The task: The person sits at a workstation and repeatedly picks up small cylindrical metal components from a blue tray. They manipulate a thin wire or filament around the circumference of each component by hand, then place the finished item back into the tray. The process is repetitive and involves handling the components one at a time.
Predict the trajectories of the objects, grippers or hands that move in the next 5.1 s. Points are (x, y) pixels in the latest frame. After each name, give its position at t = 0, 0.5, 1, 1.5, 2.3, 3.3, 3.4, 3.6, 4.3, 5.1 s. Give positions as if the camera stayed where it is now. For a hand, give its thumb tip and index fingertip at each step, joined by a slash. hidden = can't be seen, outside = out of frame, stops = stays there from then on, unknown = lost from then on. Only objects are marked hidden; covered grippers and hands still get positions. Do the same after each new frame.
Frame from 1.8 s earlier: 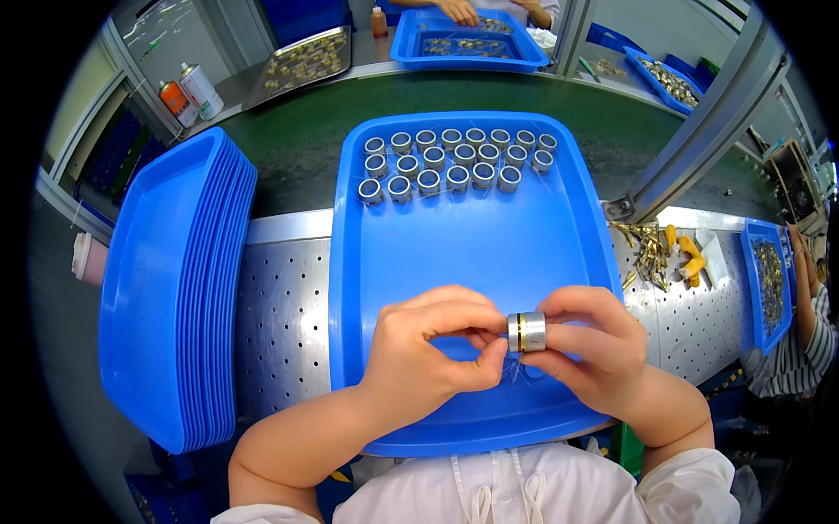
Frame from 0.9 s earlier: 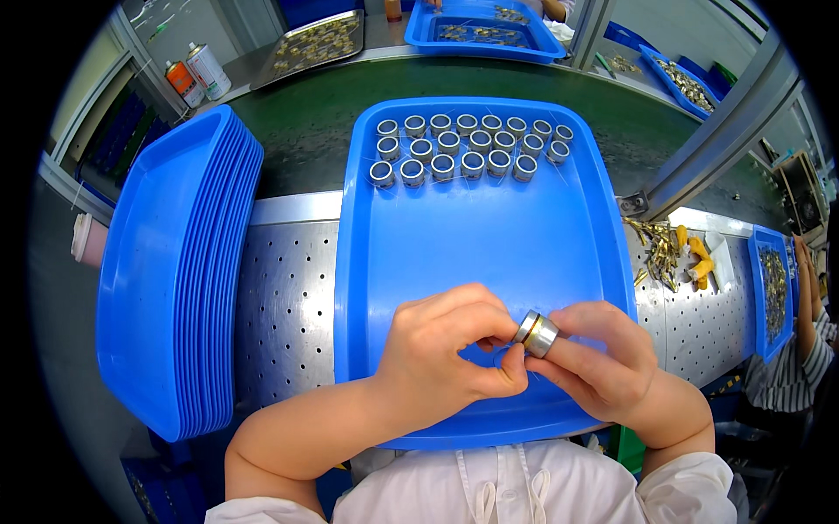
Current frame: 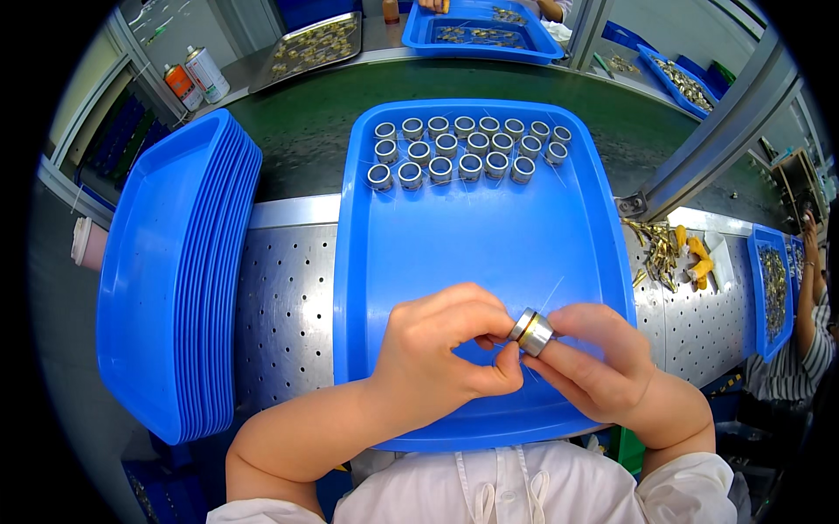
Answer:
right hand: (533, 363)/(541, 338) (550, 366)/(548, 333) (537, 359)/(542, 330) (530, 361)/(537, 331) (535, 354)/(544, 337) (529, 357)/(537, 337) (530, 357)/(539, 335) (538, 350)/(545, 327) (532, 359)/(541, 336) (536, 357)/(545, 335)

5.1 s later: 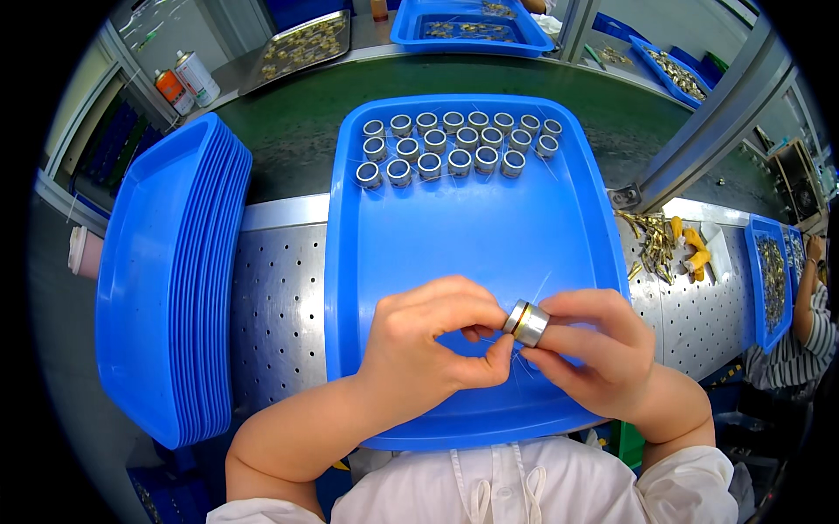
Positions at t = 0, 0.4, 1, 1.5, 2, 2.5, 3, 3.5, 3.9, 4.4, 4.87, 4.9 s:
silver metal cylinder with gold band and thin filament: (526, 324) (524, 326) (518, 324) (521, 322) (534, 322) (529, 323) (538, 333) (533, 349) (531, 351) (531, 337) stops
left hand: (500, 338)/(505, 321) (489, 331)/(496, 317) (498, 339)/(498, 324) (495, 339)/(499, 322) (494, 343)/(507, 322) (500, 341)/(505, 327) (518, 372)/(524, 305) (513, 380)/(529, 324) (514, 385)/(525, 326) (512, 373)/(524, 312) (509, 377)/(515, 321) (509, 377)/(514, 321)
right hand: (529, 353)/(538, 331) (527, 353)/(536, 333) (538, 360)/(535, 332) (537, 354)/(534, 332) (532, 350)/(539, 327) (531, 357)/(533, 329) (541, 355)/(546, 336) (540, 369)/(541, 349) (538, 366)/(541, 350) (536, 358)/(538, 337) stops

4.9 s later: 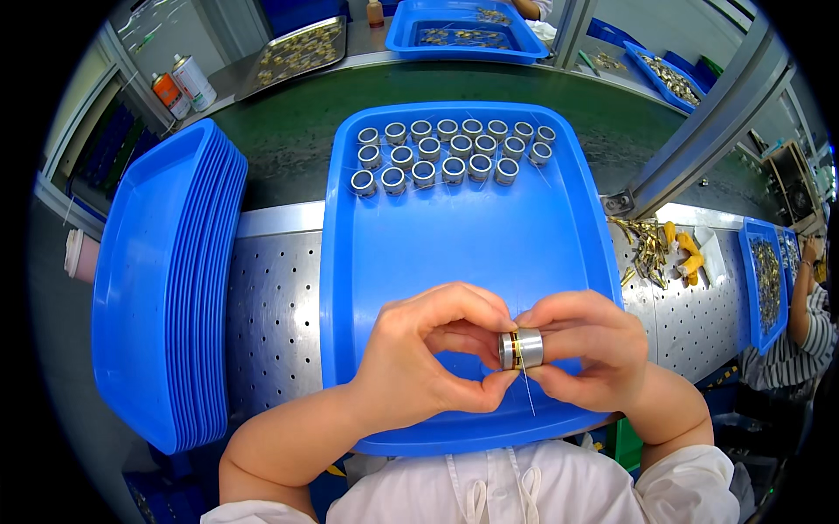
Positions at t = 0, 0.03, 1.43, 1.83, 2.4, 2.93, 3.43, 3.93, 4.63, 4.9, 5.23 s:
silver metal cylinder with gold band and thin filament: (520, 348) (521, 349) (519, 341) (519, 343) (526, 334) (529, 324) (516, 332) stops
left hand: (503, 383)/(507, 328) (502, 384)/(507, 329) (499, 374)/(508, 317) (497, 377)/(509, 321) (501, 378)/(506, 314) (493, 359)/(503, 314) (489, 350)/(492, 332) (485, 352)/(496, 329) (493, 345)/(500, 326) stops
right hand: (530, 367)/(526, 347) (530, 368)/(526, 347) (525, 365)/(522, 345) (525, 364)/(524, 344) (529, 361)/(528, 340) (531, 350)/(534, 329) (519, 361)/(523, 335) (522, 356)/(539, 329) (520, 351)/(534, 327) (520, 352)/(526, 330) (522, 353)/(527, 336)

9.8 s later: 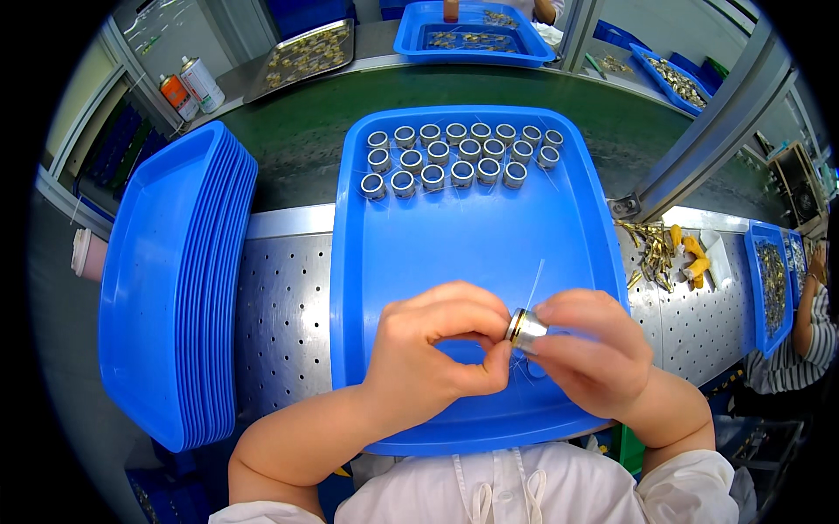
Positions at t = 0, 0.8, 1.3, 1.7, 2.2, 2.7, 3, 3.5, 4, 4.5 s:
silver metal cylinder with gold band and thin filament: (527, 330) (532, 346) (530, 357) (531, 361) (544, 346) (533, 359) (520, 342) (531, 352) (534, 354) (529, 367)
left hand: (495, 351)/(505, 332) (511, 376)/(528, 317) (509, 389)/(524, 333) (511, 391)/(524, 338) (518, 376)/(526, 310) (513, 394)/(524, 347) (504, 375)/(503, 353) (510, 385)/(516, 363) (511, 379)/(519, 362) (503, 359)/(506, 318)
right hand: (536, 356)/(540, 332) (534, 364)/(543, 322) (536, 376)/(544, 338) (534, 378)/(544, 346) (561, 353)/(552, 293) (555, 368)/(534, 315) (539, 387)/(533, 305) (533, 374)/(538, 326) (533, 376)/(548, 337) (550, 389)/(523, 341)

